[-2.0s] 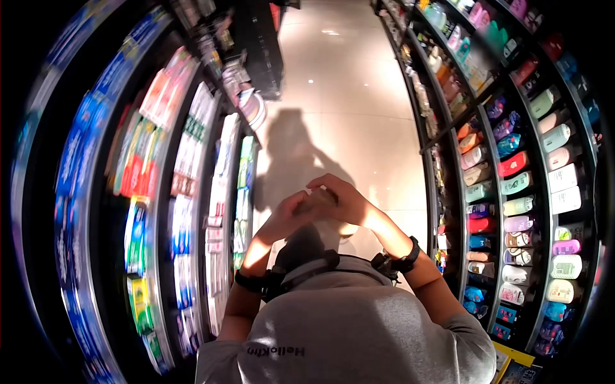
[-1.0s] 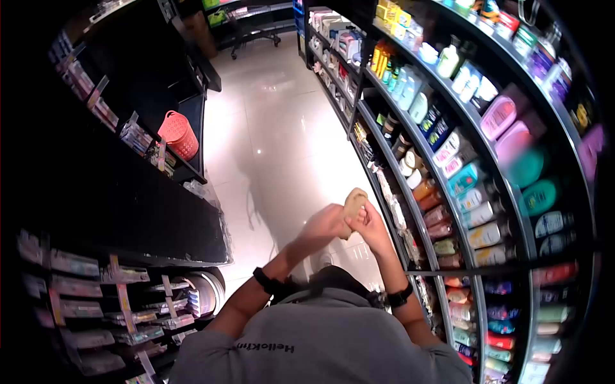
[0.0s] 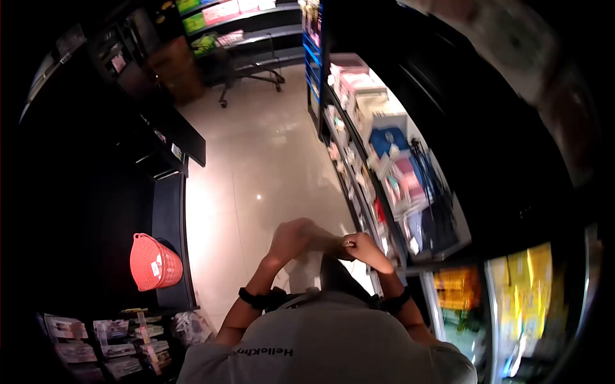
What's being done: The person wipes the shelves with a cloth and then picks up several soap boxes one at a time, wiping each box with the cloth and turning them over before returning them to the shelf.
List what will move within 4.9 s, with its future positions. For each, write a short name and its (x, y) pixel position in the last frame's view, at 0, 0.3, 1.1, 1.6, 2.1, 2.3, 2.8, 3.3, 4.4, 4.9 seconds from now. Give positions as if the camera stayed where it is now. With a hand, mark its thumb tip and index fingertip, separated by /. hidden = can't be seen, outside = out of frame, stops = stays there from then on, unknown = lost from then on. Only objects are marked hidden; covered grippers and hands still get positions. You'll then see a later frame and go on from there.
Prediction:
tan cleaning cloth: (327, 243) (280, 136) (269, 33) (271, 18) (308, 10) outside (330, 4) (369, 5) (368, 5) (377, 7)
left hand: (308, 231)/(312, 219) (260, 138)/(262, 136) (264, 36)/(266, 35) (266, 22)/(269, 21) (309, 10)/(313, 14) outside (330, 7)/(334, 6) (364, 8)/(370, 6) (366, 9)/(370, 6) (377, 10)/(380, 8)
right hand: (345, 244)/(344, 240) (299, 136)/(298, 129) (274, 30)/(269, 28) (274, 16)/(274, 15) (304, 8)/(309, 6) outside (328, 7)/(331, 3) (363, 6)/(367, 2) (361, 6)/(364, 3) (372, 6)/(373, 4)

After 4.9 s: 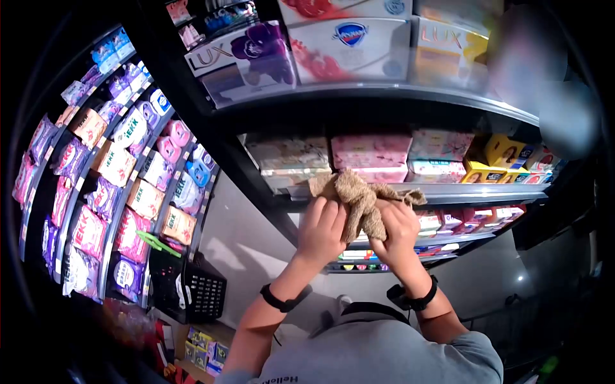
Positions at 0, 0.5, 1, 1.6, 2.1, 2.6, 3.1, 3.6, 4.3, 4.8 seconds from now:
tan cleaning cloth: (358, 200) (346, 200) (327, 196) (363, 210) (401, 268) (419, 287) (409, 286) (414, 282) (361, 291) (431, 325)
pink floral soap pack: (370, 152) (370, 152) (370, 152) (370, 152) (370, 152) (378, 144) (333, 257) (335, 255) (328, 250) (383, 322)
left hand: (346, 221)/(343, 201) (334, 214)/(330, 207) (313, 212)/(309, 201) (346, 234)/(345, 217) (372, 191)/(386, 149) (372, 169)/(364, 148) (344, 291)/(333, 236) (341, 278)/(330, 236) (330, 281)/(309, 237) (370, 349)/(384, 312)
right hand: (372, 226)/(377, 204) (360, 232)/(363, 204) (333, 216)/(342, 204) (355, 233)/(378, 202) (408, 256)/(402, 253) (424, 277)/(421, 283) (440, 265)/(421, 265) (399, 277)/(401, 270) (355, 333)/(344, 304) (459, 349)/(429, 297)

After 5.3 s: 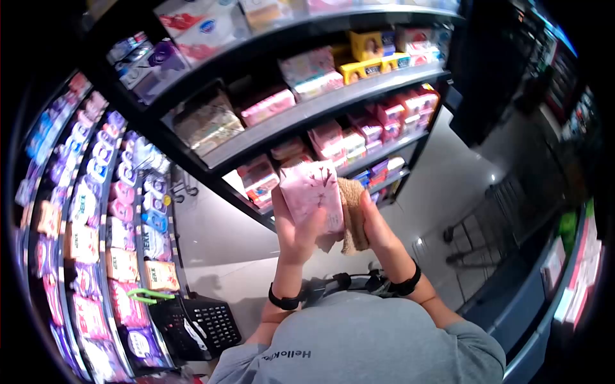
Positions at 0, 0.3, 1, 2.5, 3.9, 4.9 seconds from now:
tan cleaning cloth: (352, 213) (362, 183) (343, 184) (393, 162) (349, 156) (368, 161)
pink floral soap pack: (312, 196) (309, 190) (317, 183) (350, 152) (304, 158) (263, 81)
left hand: (321, 207)/(289, 174) (321, 200)/(286, 176) (311, 206)/(286, 184) (362, 166)/(328, 134) (319, 170)/(276, 145) (260, 89)/(241, 97)
right hand: (361, 186)/(325, 182) (373, 198)/(337, 172) (347, 175)/(319, 165) (379, 161)/(374, 144) (332, 160)/(321, 145) (378, 148)/(368, 136)

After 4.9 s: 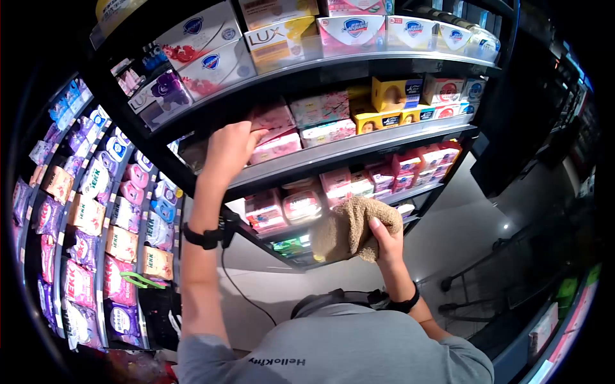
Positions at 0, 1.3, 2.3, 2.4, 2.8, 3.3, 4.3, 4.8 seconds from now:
tan cleaning cloth: (357, 228) (362, 157) (421, 228) (419, 239) (434, 239) (467, 245) (460, 244) (450, 259)
white and red Safeguard soap box: (198, 34) (200, 35) (375, 226) (377, 227) (395, 253) (447, 271) (401, 239) (444, 247)
left hand: (265, 131)/(245, 135) (190, 43)/(167, 39) (350, 233)/(336, 203) (358, 248)/(342, 215) (371, 259)/(361, 228) (450, 271)/(441, 256) (415, 269)/(392, 228) (463, 269)/(414, 204)
right hand: (371, 218)/(365, 200) (371, 200)/(352, 170) (355, 260)/(371, 204) (368, 267)/(382, 211) (376, 268)/(398, 224) (418, 281)/(430, 241) (429, 257)/(445, 215) (453, 221)/(426, 232)

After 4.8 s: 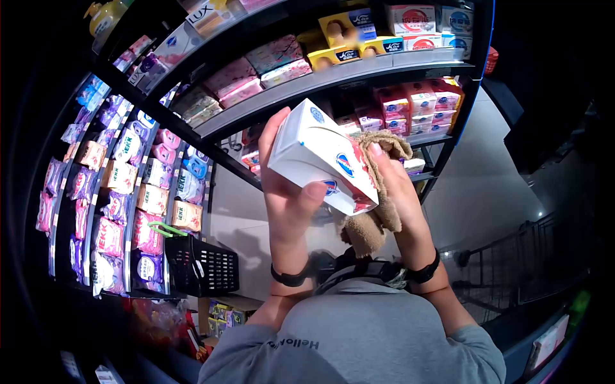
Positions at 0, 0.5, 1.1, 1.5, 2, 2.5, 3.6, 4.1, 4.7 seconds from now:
tan cleaning cloth: (380, 192) (388, 165) (429, 178) (452, 166) (399, 172) (361, 147) (397, 166) (454, 189) (346, 180)
white and red Safeguard soap box: (323, 158) (319, 155) (383, 162) (406, 136) (365, 170) (360, 203) (402, 233) (436, 224) (323, 214)
left hand: (327, 183)/(281, 110) (313, 147)/(269, 114) (393, 159)/(355, 109) (425, 220)/(348, 68) (388, 211)/(347, 112) (376, 226)/(355, 156) (409, 242)/(405, 183) (432, 249)/(444, 163) (340, 236)/(294, 183)
right hand: (375, 141)/(344, 154) (353, 191)/(351, 138) (416, 206)/(409, 165) (411, 192)/(434, 142) (388, 206)/(366, 154) (358, 164)/(346, 154) (403, 189)/(381, 167) (453, 183)/(415, 172) (331, 171)/(329, 165)

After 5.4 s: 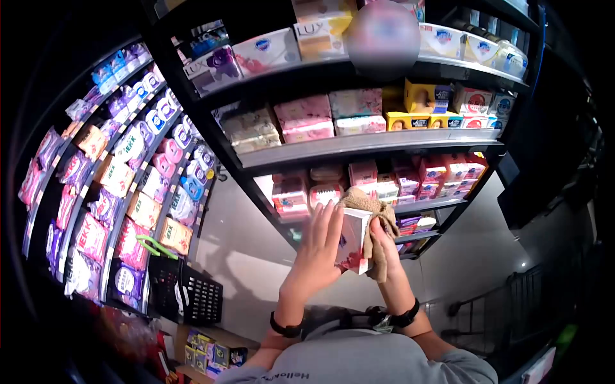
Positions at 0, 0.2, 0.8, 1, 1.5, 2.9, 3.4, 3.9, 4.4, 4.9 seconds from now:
tan cleaning cloth: (375, 219) (359, 229) (390, 249) (378, 247) (374, 272) (379, 281) (359, 251) (319, 231) (387, 226) (407, 221)
white and red Safeguard soap box: (353, 240) (333, 246) (353, 260) (360, 232) (348, 271) (324, 262) (296, 240) (233, 154) (229, 22) (254, 20)
left hand: (338, 255)/(340, 209) (327, 254)/(335, 211) (349, 268)/(370, 231) (353, 254)/(359, 208) (341, 267)/(376, 243) (319, 273)/(321, 246) (290, 251)/(284, 221) (222, 168)/(211, 141) (218, 35)/(204, 14) (239, 24)/(226, 12)
right hand: (373, 218)/(355, 214) (351, 222)/(347, 214) (380, 246)/(387, 236) (362, 245)/(360, 240) (384, 252)/(374, 235) (349, 276)/(363, 265) (335, 251)/(362, 230) (339, 219)/(348, 205) (404, 217)/(397, 205) (419, 205)/(412, 200)

